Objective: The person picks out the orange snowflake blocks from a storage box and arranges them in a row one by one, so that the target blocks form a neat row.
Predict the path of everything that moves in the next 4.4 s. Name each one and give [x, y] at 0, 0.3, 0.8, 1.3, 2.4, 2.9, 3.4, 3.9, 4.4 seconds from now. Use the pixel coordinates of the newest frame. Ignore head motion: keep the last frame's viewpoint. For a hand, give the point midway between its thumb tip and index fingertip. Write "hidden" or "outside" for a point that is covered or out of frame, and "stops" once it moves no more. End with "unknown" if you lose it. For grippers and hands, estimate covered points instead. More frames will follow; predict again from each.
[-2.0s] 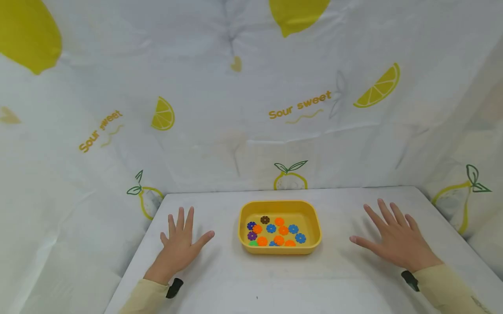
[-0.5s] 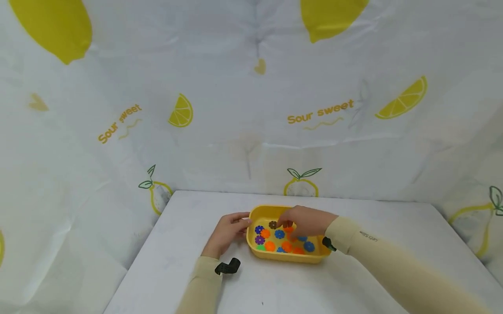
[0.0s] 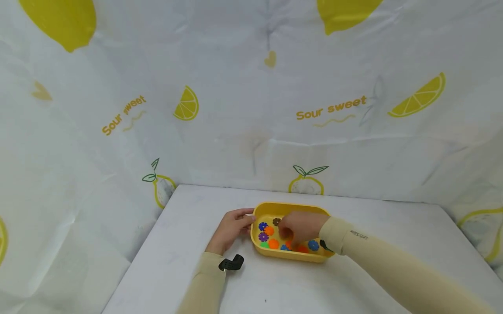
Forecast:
orange snowflake block: [291, 245] [289, 243] [288, 241] [300, 225] [349, 235] [349, 238] [353, 238] stops
right hand: [292, 247] [293, 248] [292, 247] [306, 229] [354, 239] [353, 243] [356, 242] [346, 227] [310, 239]

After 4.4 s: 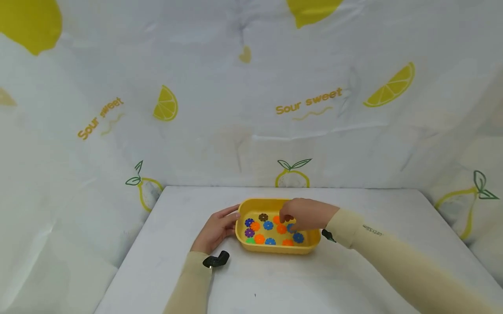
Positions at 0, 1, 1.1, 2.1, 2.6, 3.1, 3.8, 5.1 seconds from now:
orange snowflake block: [288, 242] [285, 242] [285, 242] [294, 225] [309, 219] [339, 220] [348, 228] [344, 228]
right hand: [293, 231] [290, 242] [290, 242] [298, 231] [314, 223] [344, 223] [354, 231] [351, 231]

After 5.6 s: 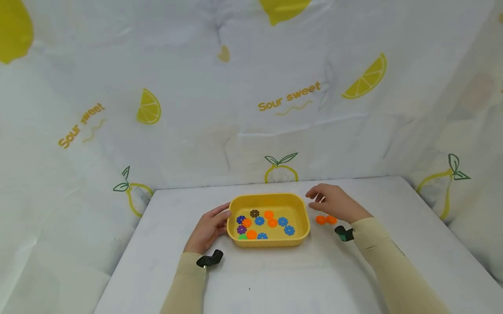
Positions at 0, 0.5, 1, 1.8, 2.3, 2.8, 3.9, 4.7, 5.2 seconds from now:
orange snowflake block: [273, 222] [273, 222] [269, 221] [268, 221] [269, 220] [272, 213] [289, 204] [328, 210] [342, 214]
right hand: [314, 204] [279, 213] [273, 226] [273, 225] [274, 224] [277, 218] [293, 208] [333, 212] [347, 217]

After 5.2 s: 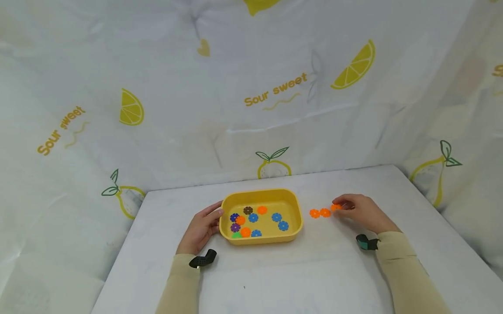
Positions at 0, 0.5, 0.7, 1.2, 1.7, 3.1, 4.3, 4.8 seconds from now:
orange snowflake block: [262, 210] [262, 210] [262, 210] [262, 210] [262, 210] [259, 210] [265, 201] [287, 198]
right hand: [340, 210] [341, 211] [340, 211] [340, 212] [324, 202] [263, 214] [268, 204] [292, 201]

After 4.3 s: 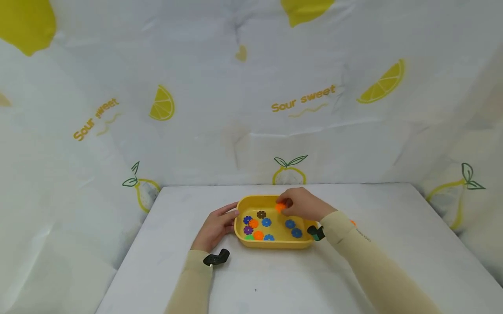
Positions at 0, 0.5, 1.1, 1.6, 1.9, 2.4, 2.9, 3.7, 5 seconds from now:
orange snowflake block: [281, 207] [304, 206] [346, 212] [362, 219] [362, 219] [362, 221] [362, 221] hidden [357, 221]
right hand: [285, 210] [309, 209] [349, 216] [367, 222] [368, 224] [368, 224] [368, 224] [344, 210] [261, 233]

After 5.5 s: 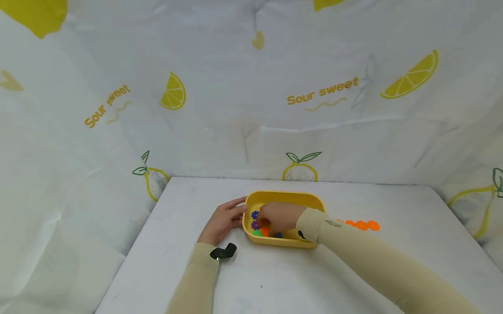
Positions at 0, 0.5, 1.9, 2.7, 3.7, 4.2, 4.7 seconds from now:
orange snowflake block: [266, 231] [266, 228] [331, 209] [374, 218] [384, 222] stops
right hand: [269, 235] [270, 231] [337, 212] [379, 220] [389, 226] [389, 227] [377, 218]

